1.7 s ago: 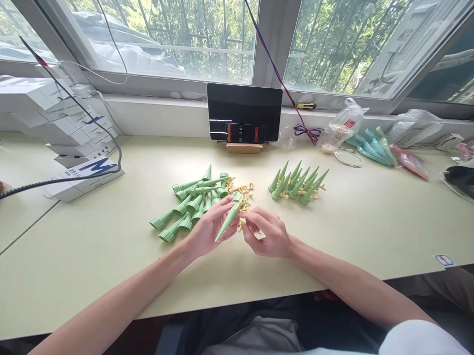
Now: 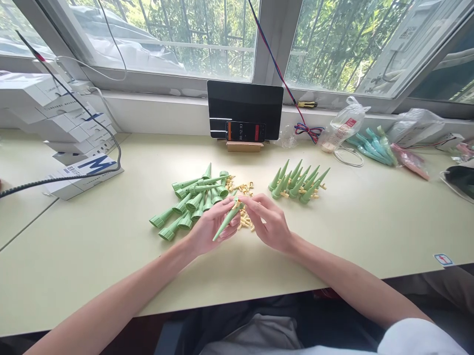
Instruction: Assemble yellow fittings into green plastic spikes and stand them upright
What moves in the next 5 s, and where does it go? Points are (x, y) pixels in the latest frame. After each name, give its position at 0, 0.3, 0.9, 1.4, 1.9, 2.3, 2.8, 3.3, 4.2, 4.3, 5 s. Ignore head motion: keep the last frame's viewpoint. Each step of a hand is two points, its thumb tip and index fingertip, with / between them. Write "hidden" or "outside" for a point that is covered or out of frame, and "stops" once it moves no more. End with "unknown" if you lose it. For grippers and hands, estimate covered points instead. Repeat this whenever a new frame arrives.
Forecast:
green plastic spike: (227, 219) (228, 218) (232, 224) (231, 225) (230, 226) (229, 224) (228, 225) (234, 216) (248, 205) (247, 206) (232, 211)
small yellow fitting: (238, 201) (239, 203) (241, 214) (241, 218) (241, 219) (240, 220) (242, 220) (245, 205) (253, 192) (252, 195) hidden
left hand: (238, 205)/(237, 210) (239, 206)/(240, 210) (242, 208)/(253, 203) (242, 215)/(257, 206) (242, 216)/(256, 210) (240, 211)/(254, 209) (242, 216)/(256, 210) (239, 203)/(243, 198) (238, 205)/(234, 194) (237, 202)/(234, 190) (229, 197)/(231, 193)
right hand: (250, 210)/(237, 199) (251, 209)/(237, 201) (250, 214)/(239, 212) (250, 219)/(240, 221) (250, 220)/(240, 222) (249, 222)/(240, 222) (250, 222)/(239, 222) (251, 211)/(243, 208) (258, 195)/(255, 196) (256, 197)/(253, 197) (243, 210)/(241, 211)

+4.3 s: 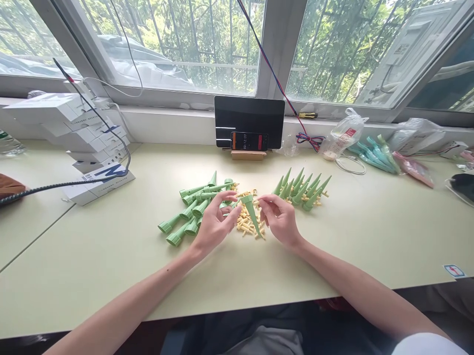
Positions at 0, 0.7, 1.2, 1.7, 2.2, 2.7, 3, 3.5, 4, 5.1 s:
green plastic spike: (252, 212) (237, 217) (235, 218) (237, 217) (240, 218) (242, 223) (243, 226) (246, 232) hidden (242, 229)
left hand: (243, 208)/(239, 196) (235, 203)/(236, 199) (234, 202)/(234, 201) (236, 205)/(233, 203) (237, 206)/(234, 205) (241, 211)/(242, 207) (248, 219)/(250, 213) (252, 223)/(255, 222) (253, 224)/(258, 225) (246, 211)/(252, 212)
right hand: (261, 203)/(257, 203) (248, 216)/(245, 216) (242, 228)/(240, 231) (244, 225)/(243, 231) (252, 210)/(250, 212) (255, 205)/(254, 208) (252, 210)/(251, 213) (253, 212)/(249, 213) (254, 214)/(256, 217) (259, 208)/(253, 208)

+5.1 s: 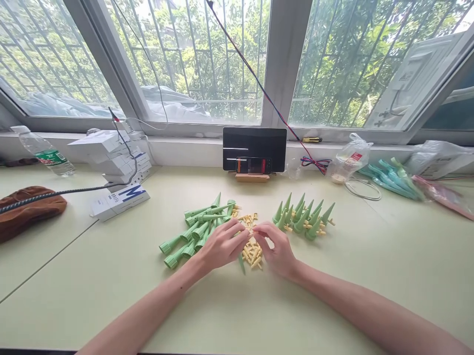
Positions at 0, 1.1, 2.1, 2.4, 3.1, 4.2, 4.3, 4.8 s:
green plastic spike: (240, 256) (239, 251) (239, 238) (239, 233) (240, 242) stops
left hand: (246, 237)/(251, 238) (242, 235)/(241, 230) (239, 229)/(241, 226) (238, 228)/(241, 226) (243, 225)/(241, 223) (244, 229)/(242, 224) (245, 229)/(243, 225) (248, 235)/(246, 227)

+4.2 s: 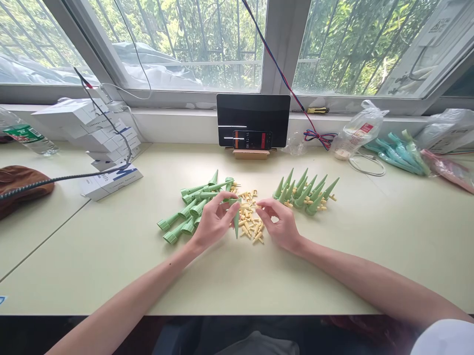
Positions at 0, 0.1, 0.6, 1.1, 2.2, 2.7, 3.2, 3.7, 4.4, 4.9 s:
small yellow fitting: (254, 204) (254, 205) (250, 210) (250, 210) stops
left hand: (241, 206)/(239, 201) (242, 206)/(239, 202) (245, 212)/(243, 204) (243, 208)/(243, 203) (244, 210)/(244, 205) (244, 210)/(244, 206) (244, 212)/(246, 207) stops
right hand: (259, 210)/(256, 208) (259, 211)/(256, 209) (257, 214)/(255, 212) (257, 214)/(254, 211) (254, 216)/(252, 214) (254, 217)/(251, 214) (254, 216)/(253, 218) (255, 213)/(256, 222) (252, 218)/(251, 215) (254, 214)/(254, 222)

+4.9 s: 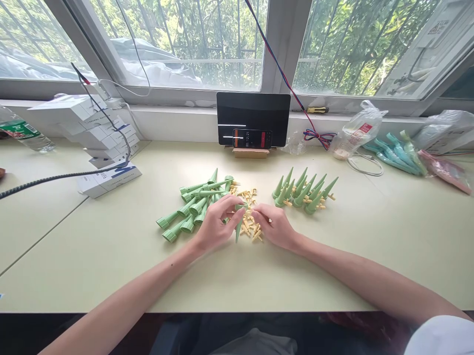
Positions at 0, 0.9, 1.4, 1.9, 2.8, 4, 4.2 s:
left hand: (244, 211)/(246, 208) (244, 211)/(245, 208) (244, 210)/(244, 206) (245, 211)/(247, 207) (250, 218)/(247, 204) stops

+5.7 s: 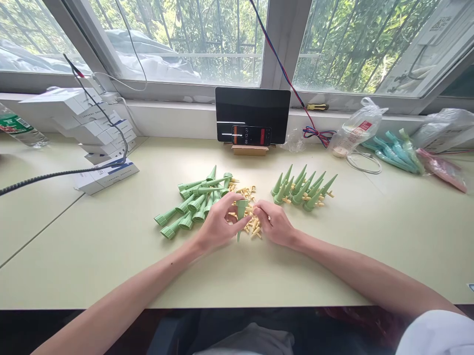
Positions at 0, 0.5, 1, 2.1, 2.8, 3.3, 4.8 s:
right hand: (256, 208)/(258, 219) (253, 209)/(251, 208) (253, 209)/(254, 212) (256, 209)/(256, 217) (257, 208)/(257, 217) (256, 208)/(257, 218) (257, 209)/(260, 222)

